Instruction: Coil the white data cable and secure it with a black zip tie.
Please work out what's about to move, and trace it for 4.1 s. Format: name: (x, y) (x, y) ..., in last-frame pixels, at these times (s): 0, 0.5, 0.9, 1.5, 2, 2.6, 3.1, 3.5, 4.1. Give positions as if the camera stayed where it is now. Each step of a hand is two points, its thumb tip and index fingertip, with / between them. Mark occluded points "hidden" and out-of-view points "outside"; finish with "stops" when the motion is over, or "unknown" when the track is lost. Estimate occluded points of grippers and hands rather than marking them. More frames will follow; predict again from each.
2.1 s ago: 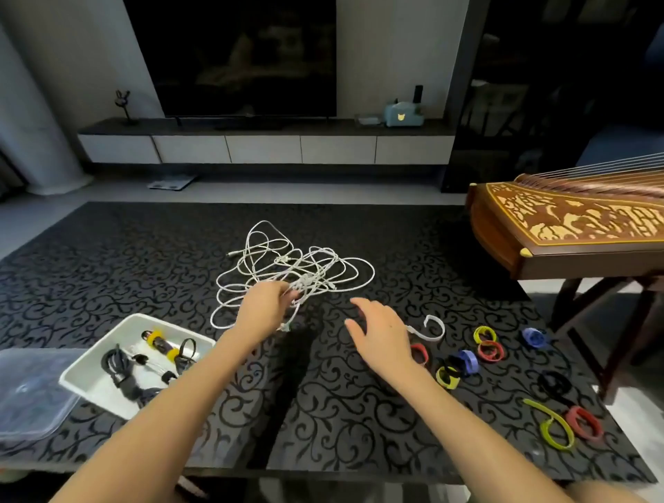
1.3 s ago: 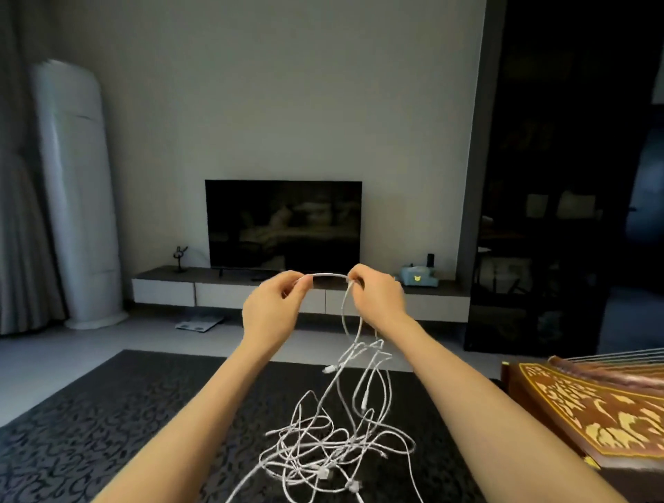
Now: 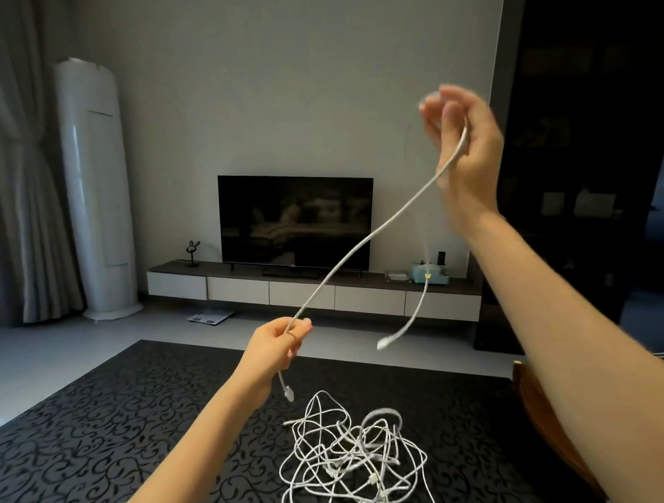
white data cable: (425, 189) (378, 285) (368, 363) (352, 424) (314, 473) (326, 438) (331, 434) (353, 439) (341, 411)
left hand: (307, 318)/(313, 332) (276, 309)/(271, 323) (328, 350)/(334, 376) (322, 402)/(350, 384) (303, 381)/(310, 402) (360, 448)/(328, 456) outside/(358, 474) (376, 499)/(384, 436) (379, 411)/(378, 435)
right hand: (449, 107)/(436, 98) (387, 357)/(387, 371) (353, 385)/(358, 337) (342, 432)/(334, 484) outside (362, 438)/(355, 444) (349, 395)/(326, 420) (361, 377)/(347, 404) (371, 377)/(345, 387)

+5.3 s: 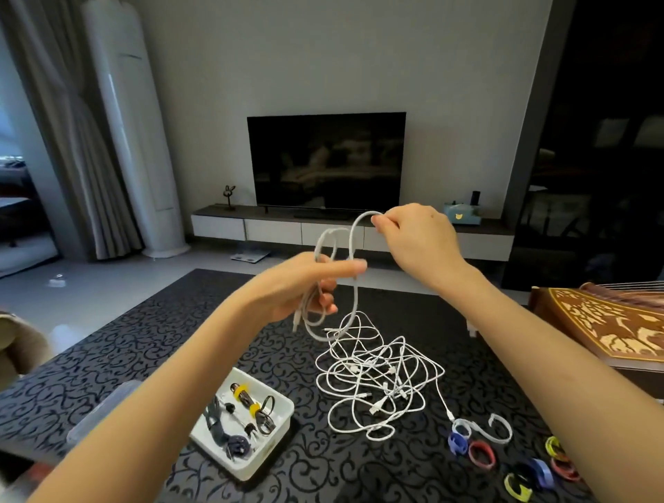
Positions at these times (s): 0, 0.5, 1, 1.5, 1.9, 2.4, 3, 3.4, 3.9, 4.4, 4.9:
white data cable: (337, 275) (363, 288) (370, 299) (369, 310) (387, 366) (403, 460) (447, 499) (431, 459) (464, 486) (487, 490) (480, 487)
left hand: (367, 270)/(347, 280) (364, 269)/(370, 292) (381, 278)/(395, 289) (384, 317)/(379, 325) (415, 371)/(391, 375) (430, 438)/(438, 470) outside/(459, 501) (437, 446)/(425, 461) (491, 447)/(481, 454) (516, 457)/(511, 463) (524, 482)/(508, 487)
right hand: (375, 208)/(386, 241) (374, 241)/(368, 272) (376, 245)/(360, 260) (378, 302)/(374, 305) (384, 357)/(394, 362) (423, 409)/(444, 444) (462, 465)/(468, 499) (520, 454)/(507, 458) (526, 479)/(527, 477) (526, 469)/(524, 475) (530, 474)/(523, 480)

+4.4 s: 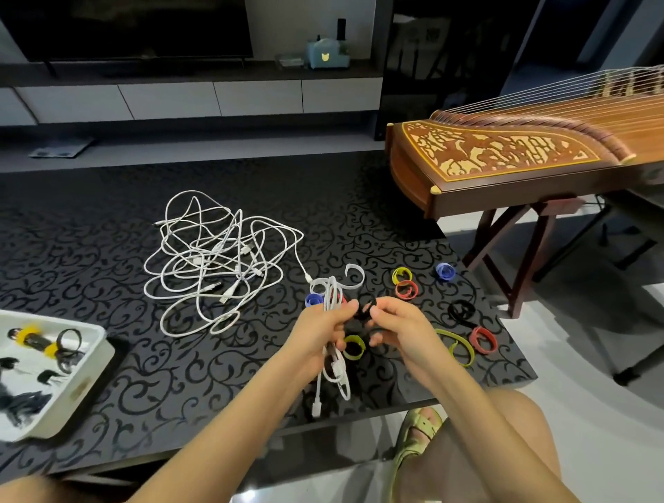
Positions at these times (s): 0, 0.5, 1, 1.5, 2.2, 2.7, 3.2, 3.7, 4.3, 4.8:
white data cable: (332, 342) (311, 353) (270, 350) (233, 387) (253, 383) (238, 394) (251, 379) (255, 369) (266, 348) (282, 362)
black cable tie: (367, 309) (359, 324) (318, 357) (261, 337) (283, 370) (290, 356) (333, 402) (330, 415) (289, 326) (304, 336)
left hand: (358, 304)/(353, 311) (355, 331)/(337, 344) (298, 347)/(280, 350) (269, 336)/(233, 350) (304, 362)/(295, 379) (308, 363)/(285, 387) (274, 350)/(300, 359) (265, 316)/(265, 343) (280, 305)/(279, 335) (294, 307)/(294, 350)
right hand: (367, 311)/(365, 317) (362, 321)/(352, 331) (316, 342)/(325, 349) (291, 352)/(275, 317) (299, 313)/(277, 320) (290, 326)/(274, 330) (303, 321)/(303, 349) (276, 340)/(281, 361) (268, 378)/(255, 355) (303, 319)/(294, 317)

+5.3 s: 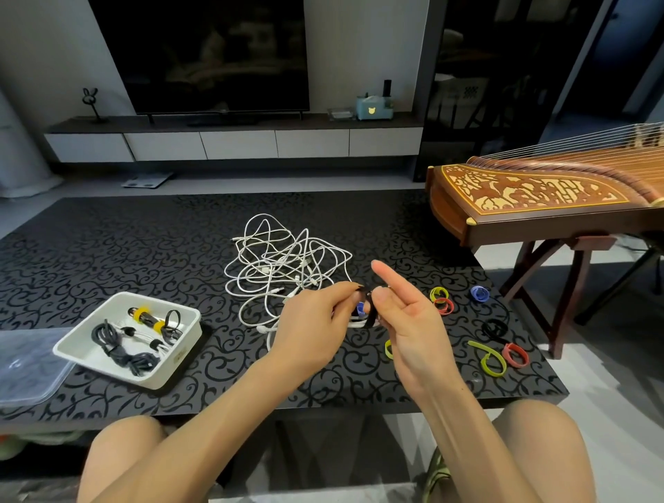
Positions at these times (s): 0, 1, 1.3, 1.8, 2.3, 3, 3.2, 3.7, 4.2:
white data cable: (349, 324) (292, 326) (286, 330) (292, 333) (301, 326) (331, 354) (335, 350) (335, 345) (339, 333)
black cable tie: (369, 306) (358, 308) (357, 319) (349, 316) (360, 302) (362, 293) (364, 299) (372, 296) (362, 292)
left hand: (355, 291)/(352, 311) (352, 295)/(342, 318) (347, 304)/(350, 307) (327, 316)/(336, 313) (350, 330)/(348, 330) (364, 310)/(366, 329) (370, 308)/(363, 325) (363, 304)/(355, 306) (355, 298)/(348, 307)
right hand: (373, 290)/(368, 264) (367, 298)/(357, 288) (363, 303)/(355, 294) (365, 306)/(356, 305) (356, 250)/(353, 261) (405, 271)/(412, 300) (400, 275)/(411, 309) (378, 307)/(394, 312) (361, 296)/(370, 318)

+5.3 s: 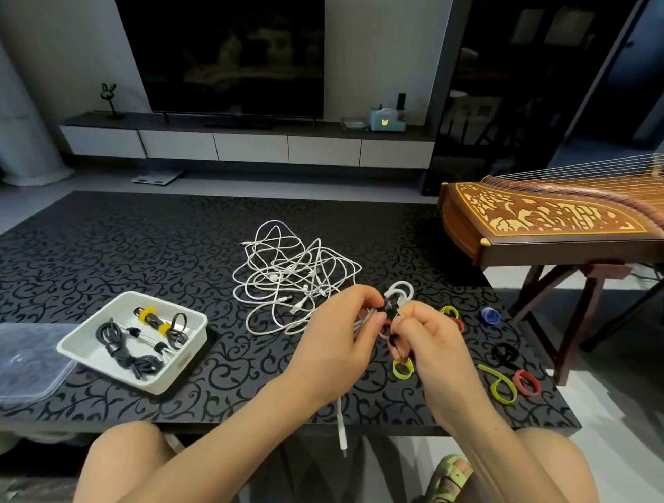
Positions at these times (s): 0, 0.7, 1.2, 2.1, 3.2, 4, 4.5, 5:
white data cable: (363, 332) (368, 337) (375, 354) (380, 328) (344, 411) (352, 386) (367, 333) (342, 327)
black cable tie: (390, 311) (391, 313) (399, 314) (412, 341) hidden (404, 361) (412, 347) (351, 361)
left hand: (385, 312)/(385, 302) (376, 309)/(371, 320) (393, 309)/(407, 341) (409, 324)/(402, 347) (381, 365)/(385, 386) (389, 356)/(388, 370) (354, 298)/(373, 352) (355, 307)/(354, 328)
right hand: (393, 323)/(401, 341) (394, 327)/(407, 342) (397, 324)/(407, 346) (402, 303)/(392, 345) (375, 344)/(378, 370) (385, 363)/(383, 337) (396, 347)/(391, 354) (376, 355)/(365, 368)

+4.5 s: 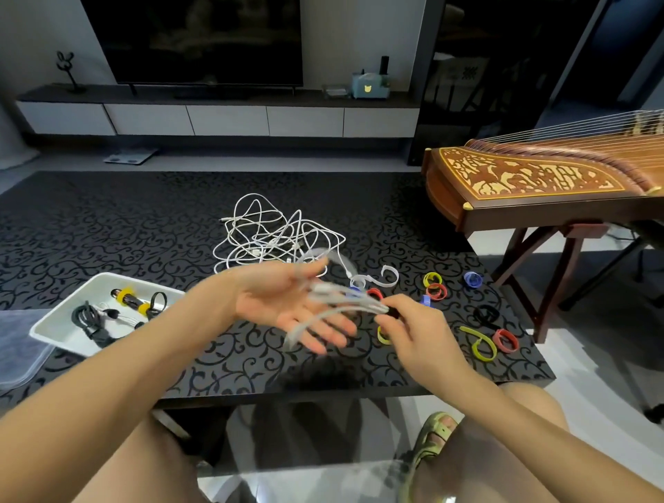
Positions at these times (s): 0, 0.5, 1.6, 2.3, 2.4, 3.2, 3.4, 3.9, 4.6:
white data cable: (348, 301) (324, 297) (354, 279) (327, 295) (323, 296) (332, 294) (335, 296) (331, 285) (334, 317)
black cable tie: (392, 311) (334, 330) hidden (324, 333) (320, 335) (312, 340) (316, 345) (308, 325) (310, 356)
black cable tie: (486, 315) (486, 315) (417, 295) (356, 308) (355, 307) (386, 295) (378, 289) (458, 288) (366, 331)
left hand: (332, 266)/(353, 318) (336, 276)/(336, 297) (379, 276)/(364, 284) (352, 290)/(354, 296) (353, 290)/(357, 299) (357, 321)/(362, 304) (366, 321)/(379, 307) (352, 294)/(352, 295) (335, 275)/(343, 298)
right hand: (376, 312)/(372, 319) (359, 323)/(348, 335) (411, 287)/(410, 273) (365, 304)/(352, 288) (366, 304)/(352, 289) (398, 309)/(371, 284) (383, 280)/(366, 273) (446, 261)/(434, 279) (348, 291)/(355, 310)

